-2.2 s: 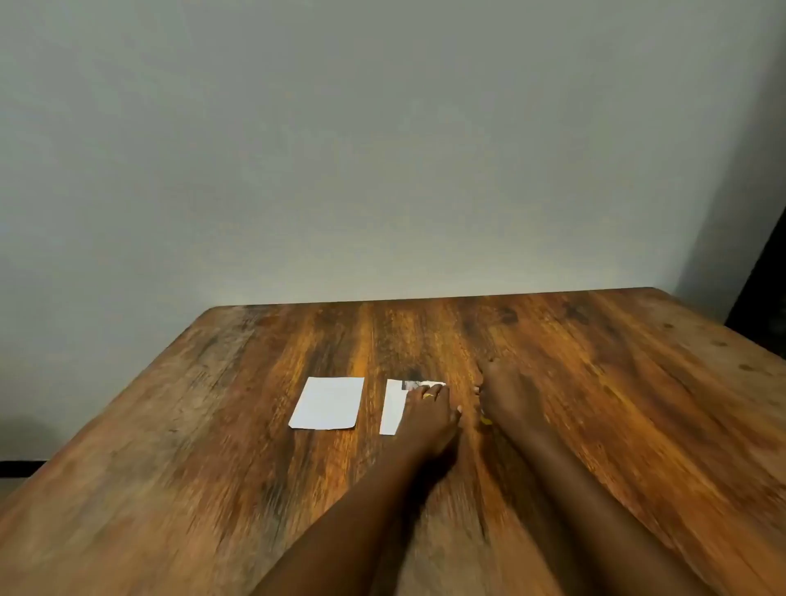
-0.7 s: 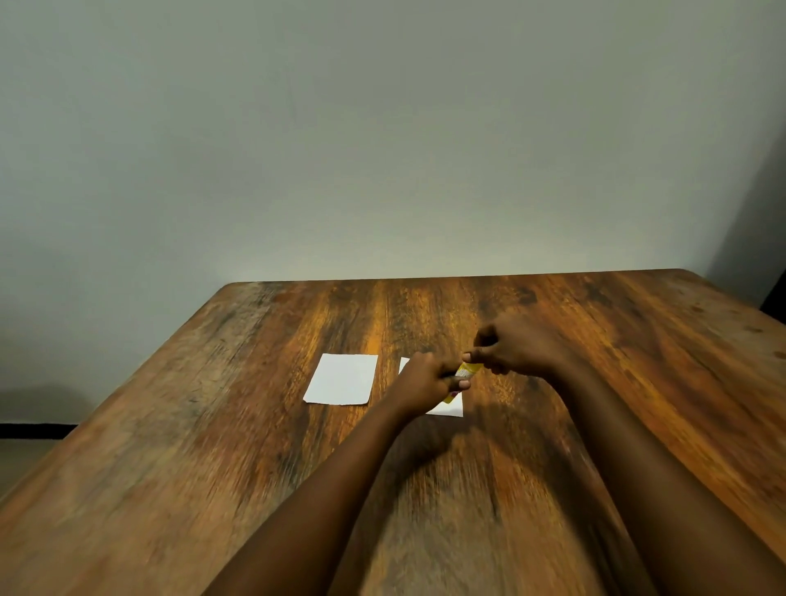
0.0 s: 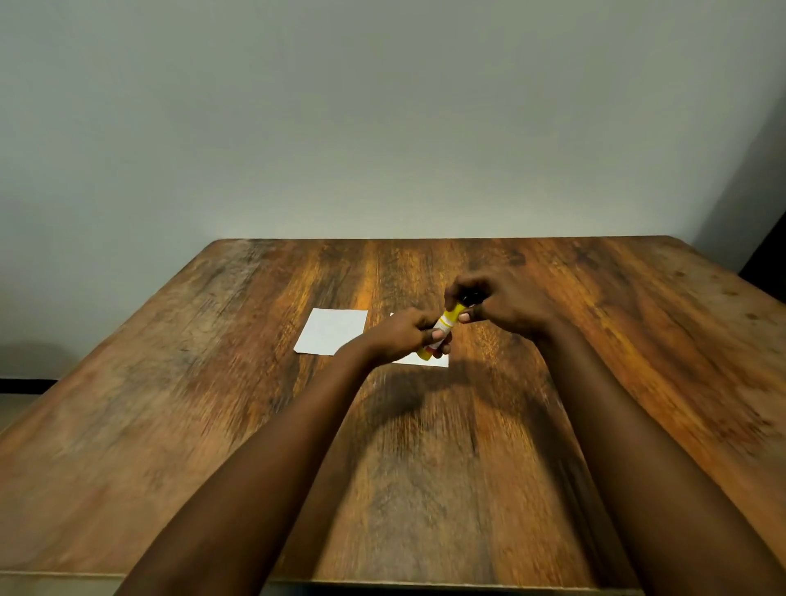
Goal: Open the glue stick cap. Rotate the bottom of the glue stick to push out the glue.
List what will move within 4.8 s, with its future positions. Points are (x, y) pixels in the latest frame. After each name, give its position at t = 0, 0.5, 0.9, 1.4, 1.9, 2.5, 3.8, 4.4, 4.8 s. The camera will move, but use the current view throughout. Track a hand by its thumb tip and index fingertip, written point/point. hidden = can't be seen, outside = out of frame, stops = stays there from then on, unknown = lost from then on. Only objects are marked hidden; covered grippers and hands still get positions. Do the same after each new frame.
glue stick: (437, 337) (433, 339) (432, 338) (433, 325) (435, 302) (424, 295) (425, 287) (429, 295) (424, 294)
yellow glue stick cap: (454, 312) (456, 303) (488, 330) (491, 356) stops
left hand: (440, 328)/(447, 339) (432, 334)/(442, 342) (432, 334)/(440, 328) (435, 321)/(437, 313) (440, 297)/(428, 280) (422, 288)/(421, 277) (415, 286)/(425, 275) (420, 292)/(429, 279) (415, 290)/(422, 280)
right hand: (466, 314)/(450, 307) (456, 310)/(449, 300) (486, 338)/(483, 314) (491, 360)/(489, 347) (426, 335)/(444, 320) (435, 312)/(414, 318) (439, 296)/(423, 321) (438, 304)/(434, 329) (425, 315)/(421, 312)

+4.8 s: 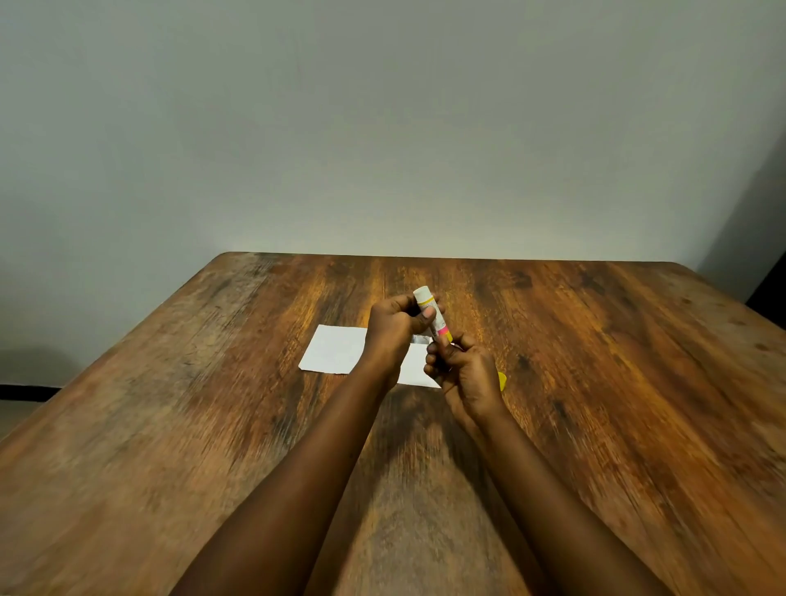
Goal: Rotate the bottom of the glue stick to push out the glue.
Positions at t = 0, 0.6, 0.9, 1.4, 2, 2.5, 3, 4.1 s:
right hand: (434, 337)/(430, 334) (431, 336)/(430, 337) (451, 325)/(432, 345) (453, 327)/(443, 349) (448, 334)/(445, 351) (444, 333)/(436, 346) (440, 334)/(430, 334) (455, 323)/(432, 343)

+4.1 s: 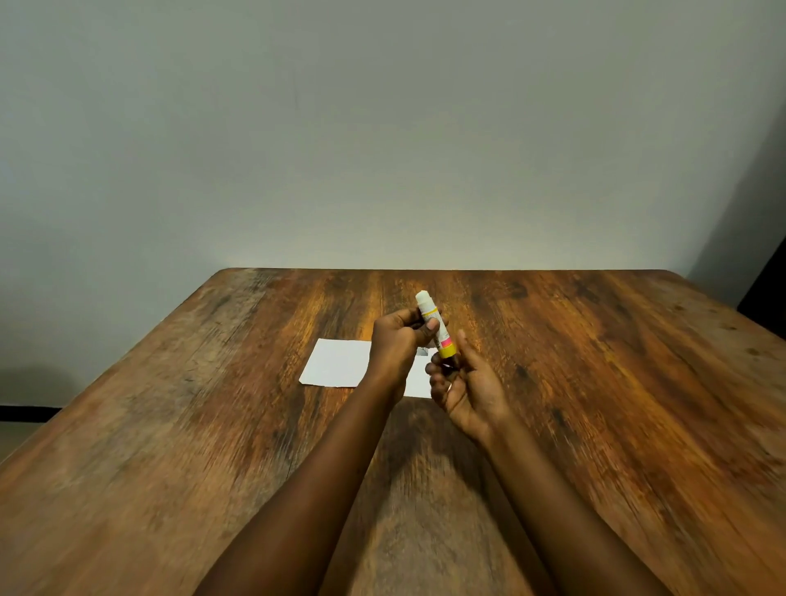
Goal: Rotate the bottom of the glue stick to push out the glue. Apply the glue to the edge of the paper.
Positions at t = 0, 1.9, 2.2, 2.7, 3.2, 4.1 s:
glue stick: (436, 324) (459, 348) (447, 340) (420, 344) (414, 347) (425, 347)
white paper with a dark printed patch: (420, 374) (430, 387) stops
left hand: (433, 323)/(436, 312) (406, 397)/(402, 385) (395, 377)/(398, 364) (406, 383)/(399, 375) stops
right hand: (452, 334)/(430, 354) (463, 344)/(465, 348) (451, 331)/(445, 338) (419, 337)/(415, 350) (414, 339)/(416, 354) (422, 341)/(426, 355)

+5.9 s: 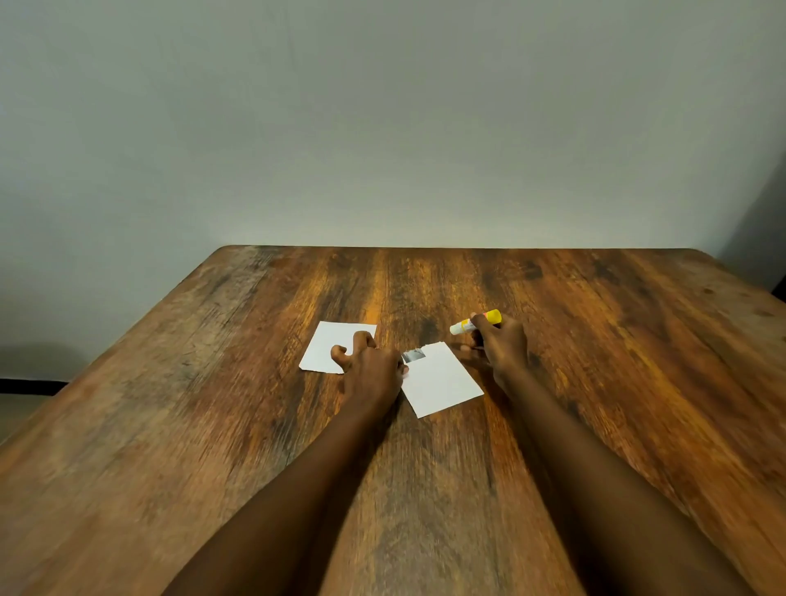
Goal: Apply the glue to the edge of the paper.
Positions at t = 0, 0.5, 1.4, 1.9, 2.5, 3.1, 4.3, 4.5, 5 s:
glue stick: (475, 322) (458, 329) (459, 333) (465, 346) (477, 363) (488, 369) (464, 344) (462, 343) (457, 346)
left hand: (402, 365)/(398, 359) (433, 362)/(433, 357) (435, 365)/(432, 354) (432, 367)/(428, 351) (432, 366)/(427, 349) (431, 366)/(422, 351) (433, 374)/(428, 361) stops
right hand: (476, 315)/(474, 320) (456, 326)/(459, 339) (453, 330)/(459, 342) (460, 342)/(468, 354) (469, 355)/(480, 368) (479, 363)/(490, 375) (462, 342)/(464, 361) (459, 340)/(462, 356) (451, 345)/(456, 358)

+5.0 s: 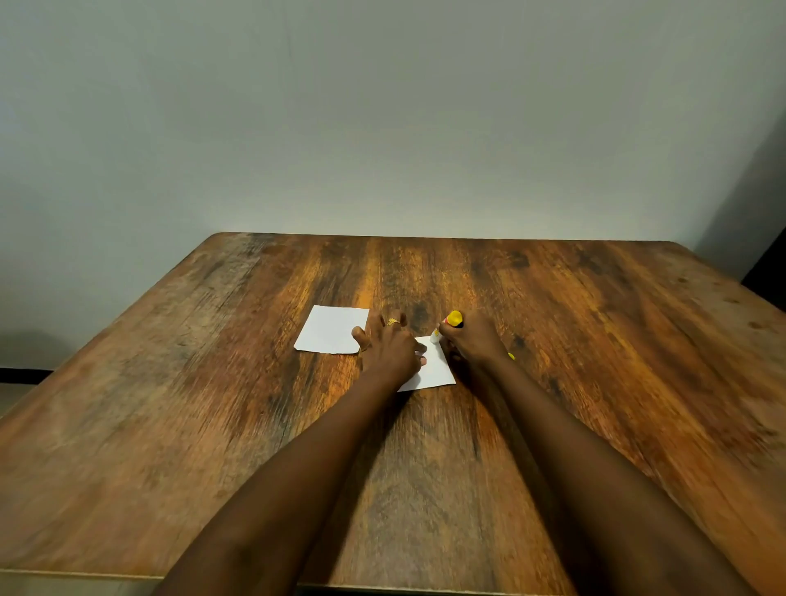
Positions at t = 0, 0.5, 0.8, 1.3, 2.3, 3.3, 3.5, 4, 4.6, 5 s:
glue stick: (446, 327) (456, 344) (459, 354) (471, 337) (449, 325) (446, 347) (446, 358) (449, 371) (516, 335) (539, 363)
white paper with a dark printed patch: (421, 364) (421, 364) (421, 364) (406, 368) (412, 370) (412, 370) (412, 370) (412, 370) (413, 370) (415, 377)
left hand: (423, 355)/(417, 344) (422, 355)/(416, 341) (420, 355)/(415, 340) (417, 354)/(399, 335) (419, 356)/(411, 343) (419, 358)/(404, 347) (419, 357)/(403, 346) (417, 358)/(404, 346) (417, 359)/(407, 350) (421, 355)/(406, 339)
right hand: (440, 326)/(445, 338) (451, 342)/(460, 351) (454, 351)/(462, 361) (467, 336)/(472, 347) (448, 324)/(455, 338) (443, 346)/(451, 359) (446, 354)/(452, 367) (442, 369)/(452, 379) (504, 349)/(523, 326) (529, 371)/(543, 353)

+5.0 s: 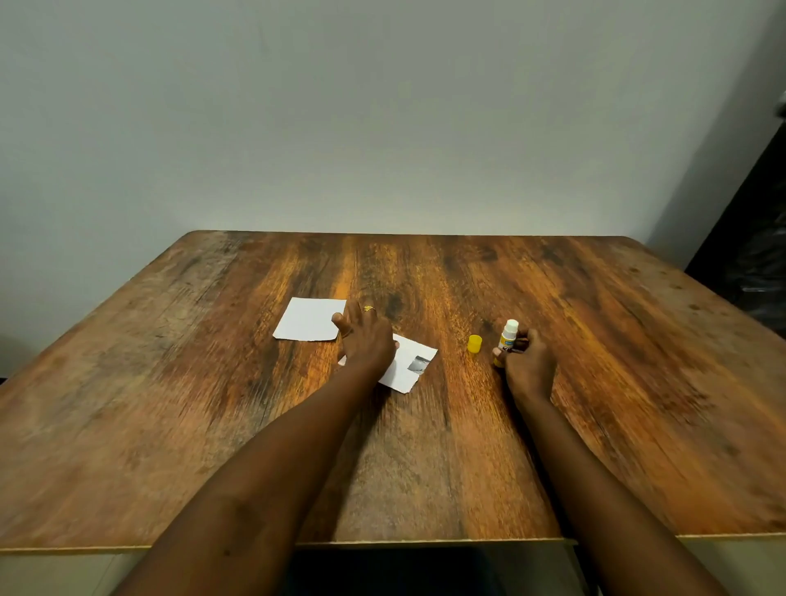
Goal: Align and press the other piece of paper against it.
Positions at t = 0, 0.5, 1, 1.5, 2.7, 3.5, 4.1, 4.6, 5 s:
white paper with a dark printed patch: (391, 360) (375, 373) stops
plain white paper: (311, 318) (311, 318) (311, 318) (311, 317) (382, 319) (389, 350) (386, 356) stops
left hand: (396, 340)/(381, 326) (360, 324)/(351, 317) (294, 322)/(281, 321) (295, 329)/(282, 321) (347, 313)/(345, 315) (356, 341)/(351, 333) (351, 348)/(344, 339) stops
right hand: (495, 351)/(508, 334) (488, 329)/(520, 315) (374, 321)/(370, 322) (341, 333)/(339, 338) (414, 319)/(419, 326) (423, 359)/(431, 361) stops

